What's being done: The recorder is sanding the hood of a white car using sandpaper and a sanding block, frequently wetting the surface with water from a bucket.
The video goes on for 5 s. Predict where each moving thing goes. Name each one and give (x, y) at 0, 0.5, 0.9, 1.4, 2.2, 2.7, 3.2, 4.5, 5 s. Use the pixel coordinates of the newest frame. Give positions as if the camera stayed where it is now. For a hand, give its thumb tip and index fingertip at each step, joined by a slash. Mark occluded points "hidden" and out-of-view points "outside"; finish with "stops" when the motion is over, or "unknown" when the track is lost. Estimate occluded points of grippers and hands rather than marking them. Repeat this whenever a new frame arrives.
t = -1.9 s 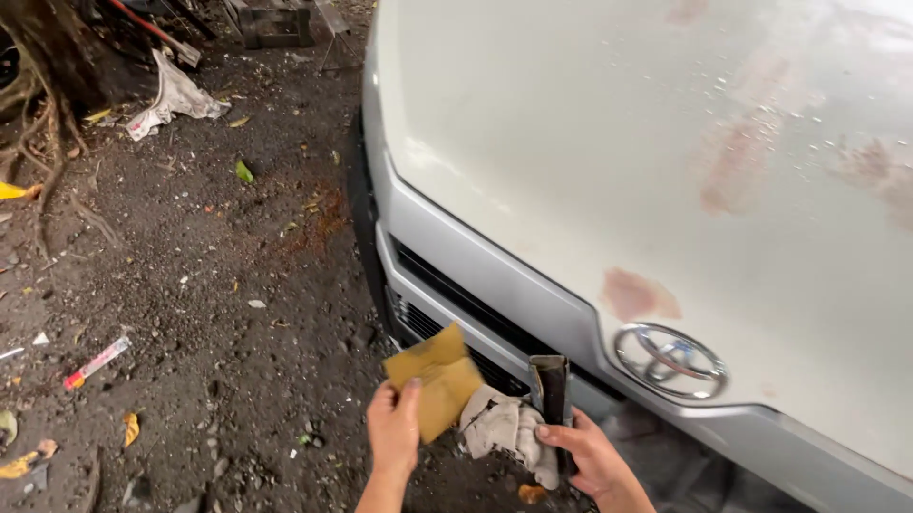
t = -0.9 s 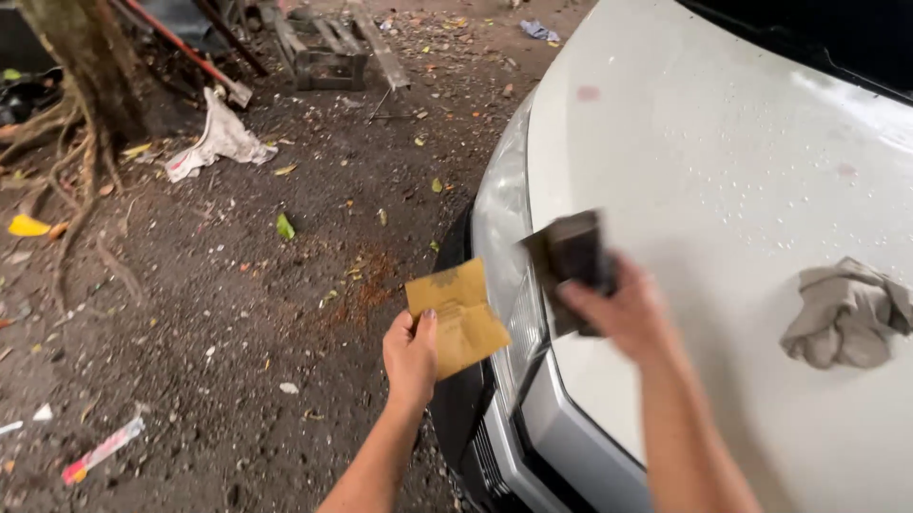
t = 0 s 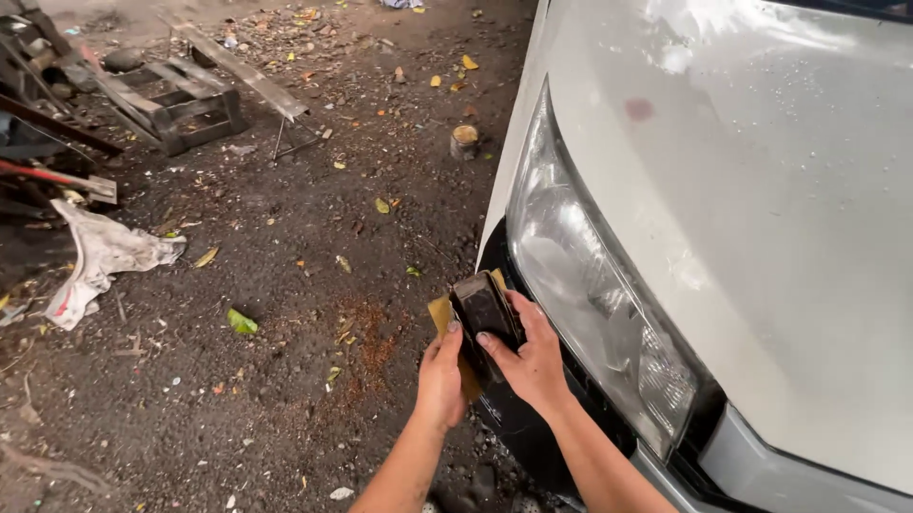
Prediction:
gray rag: outside outside outside outside (845, 113) (646, 82) (659, 74) (645, 86) (640, 81)
black sanding block: (485, 322) (489, 325) (594, 355) outside (691, 195) (683, 156) (687, 143) (673, 171) (689, 143)
yellow-backed sandpaper sheet: (451, 335) (506, 305) (575, 347) hidden hidden hidden hidden hidden hidden
left hand: (453, 324)/(469, 314) (486, 324)/(487, 311) (597, 381)/(576, 347) outside (831, 142)/(816, 142) (657, 126)/(659, 98) (646, 104)/(651, 93) (643, 123)/(647, 108) (642, 117)/(647, 105)
right hand: (484, 337)/(509, 292) (513, 346)/(528, 296) (597, 426)/(655, 350) outside (667, 213)/(670, 204) (673, 191)/(672, 163) (671, 176)/(675, 148) (668, 192)/(666, 162) (683, 171)/(683, 141)

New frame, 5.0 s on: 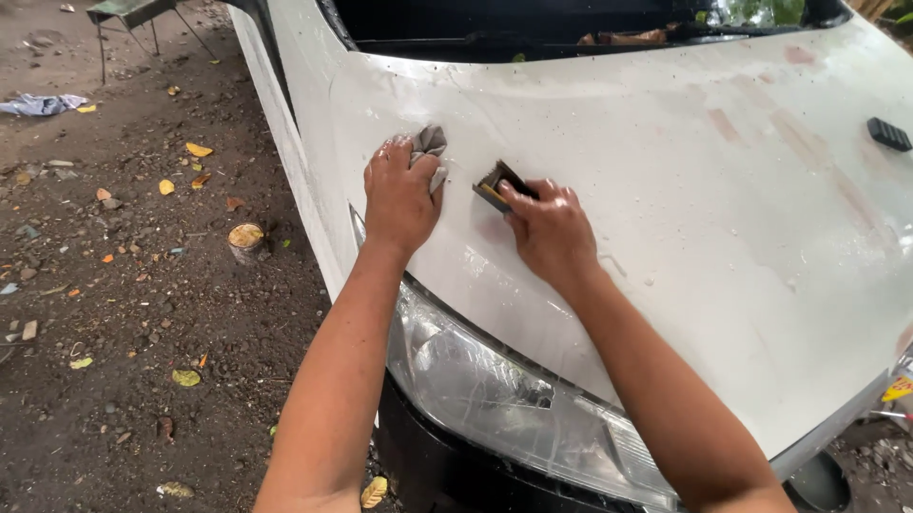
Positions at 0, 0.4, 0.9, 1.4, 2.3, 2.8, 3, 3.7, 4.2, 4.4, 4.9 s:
black sanding block: (505, 190) (499, 186) (491, 229) (494, 205) (512, 194) (525, 247) (521, 233) (516, 262) (515, 259) (485, 211) (498, 178)
right hand: (514, 217)/(499, 190) (506, 217)/(494, 188) (499, 252)/(487, 223) (509, 234)/(490, 213) (526, 223)/(510, 199) (541, 264)/(523, 241) (534, 256)/(517, 237) (539, 270)/(512, 257) (533, 268)/(506, 255) (509, 244)/(484, 224) (514, 203)/(498, 178)

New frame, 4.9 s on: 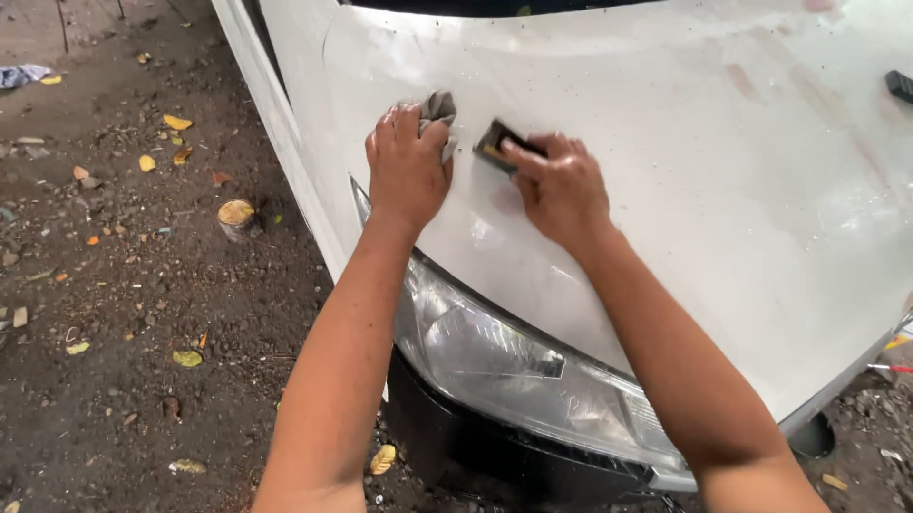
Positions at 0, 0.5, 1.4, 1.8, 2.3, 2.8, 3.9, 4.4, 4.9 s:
gray rag: (437, 114) (444, 117) (621, 156) (621, 156) (621, 156) (621, 156) (621, 156) (648, 156) (608, 130)
black sanding block: (506, 150) (515, 205) (706, 238) (703, 235) (693, 236) (693, 235) (698, 240) (696, 242) (545, 197)
left hand: (447, 148)/(444, 131) (449, 142)/(444, 129) (514, 158)/(473, 111) (616, 277)/(596, 239) (611, 303)/(589, 246) (634, 343)/(616, 264) (602, 260)/(550, 191) (640, 177)/(644, 149) (584, 147)/(579, 133)
right hand: (524, 176)/(507, 149) (544, 218)/(522, 199) (706, 267)/(708, 233) (705, 265)/(707, 230) (698, 264)/(699, 232) (696, 263)/(698, 230) (700, 266)/(703, 234) (697, 273)/(697, 236) (534, 226)/(527, 216)

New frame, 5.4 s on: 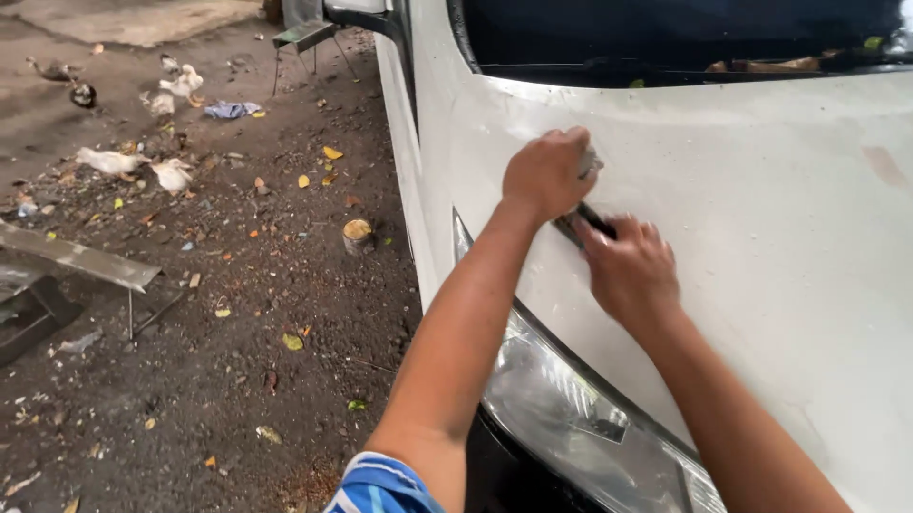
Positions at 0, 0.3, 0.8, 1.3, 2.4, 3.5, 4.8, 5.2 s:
gray rag: (588, 161) (565, 169) (556, 158) (542, 159) (520, 159) (520, 154) (514, 156) (513, 158)
black sanding block: (585, 225) (595, 212) (596, 223) (583, 229) (571, 247) (568, 238) (544, 205) (540, 200)
left hand: (595, 171)/(581, 155) (566, 169)/(556, 152) (557, 165)/(548, 146) (544, 165)/(536, 149) (525, 170)/(517, 151) (524, 168)/(515, 148) (519, 166)/(510, 147) (517, 169)/(507, 149)
right hand: (593, 249)/(588, 235) (607, 244)/(592, 215) (607, 247)/(589, 219) (593, 254)/(575, 224) (572, 268)/(557, 236) (575, 259)/(556, 230) (556, 237)/(535, 214) (552, 235)/(533, 208)

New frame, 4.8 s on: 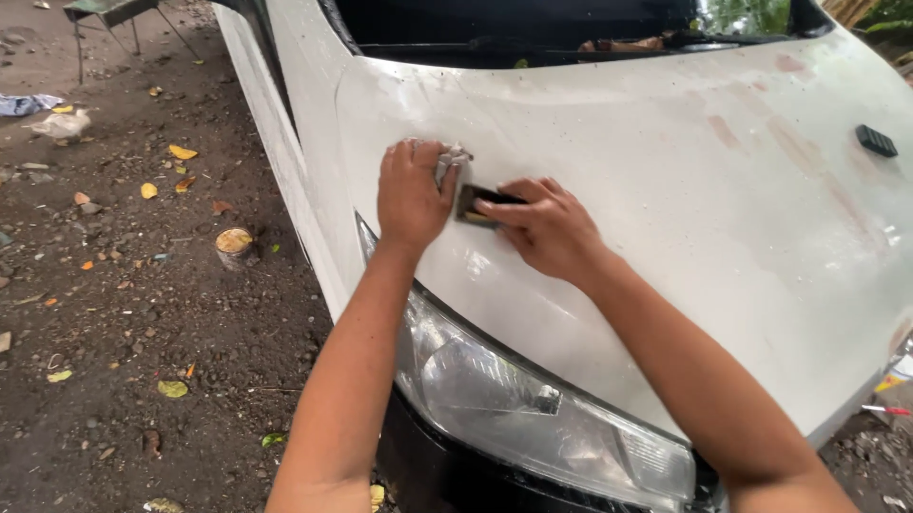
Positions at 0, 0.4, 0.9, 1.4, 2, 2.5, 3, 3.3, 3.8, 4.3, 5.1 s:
gray rag: (451, 160) (450, 162) (446, 160) (450, 157) (456, 157) (451, 159) (498, 186) (653, 222) (668, 251) stops
black sanding block: (488, 207) (483, 203) (498, 207) (518, 246) (497, 189) (506, 226) (694, 450) (713, 452) (693, 451) (688, 476) (680, 501)
left hand: (451, 167)/(439, 147) (448, 170)/(436, 150) (449, 170)/(434, 150) (451, 170)/(438, 150) (455, 169)/(441, 147) (448, 168)/(436, 146) (490, 185)/(479, 176) (650, 240)/(637, 202) (570, 347)/(549, 254) (558, 300)/(510, 222) (537, 358)/(520, 280)
right hand: (505, 237)/(481, 218) (501, 236)/(478, 212) (514, 236)/(494, 214) (530, 264)/(508, 240) (508, 229)/(492, 202) (522, 251)/(502, 230) (708, 467)/(700, 449) (710, 452)/(705, 439) (710, 478)/(707, 455) (693, 505)/(699, 475) outside/(691, 499)

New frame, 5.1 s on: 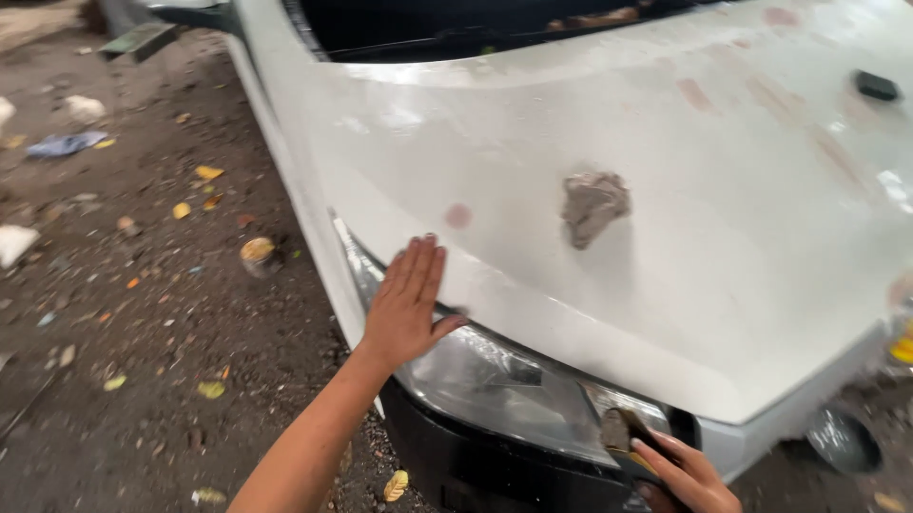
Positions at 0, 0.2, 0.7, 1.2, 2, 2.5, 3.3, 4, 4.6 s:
gray rag: (593, 205) (593, 205) (570, 190) (599, 258) (730, 340) (755, 303) stops
black sanding block: (633, 446) (618, 462) outside (653, 436) (679, 437) (686, 368) (655, 396) (677, 375) (673, 377)
left hand: (468, 318)/(442, 247) (494, 290)/(456, 222) (552, 203)/(543, 184) (551, 260)/(548, 245) (689, 350)/(690, 342) (706, 301)/(704, 288) stops
right hand: (648, 479)/(642, 442) (630, 505)/(625, 461) outside (652, 463)/(653, 418) (676, 450)/(688, 432) (675, 364)/(706, 363) (662, 376)/(693, 373) (672, 365)/(691, 374) (677, 361)/(698, 362)

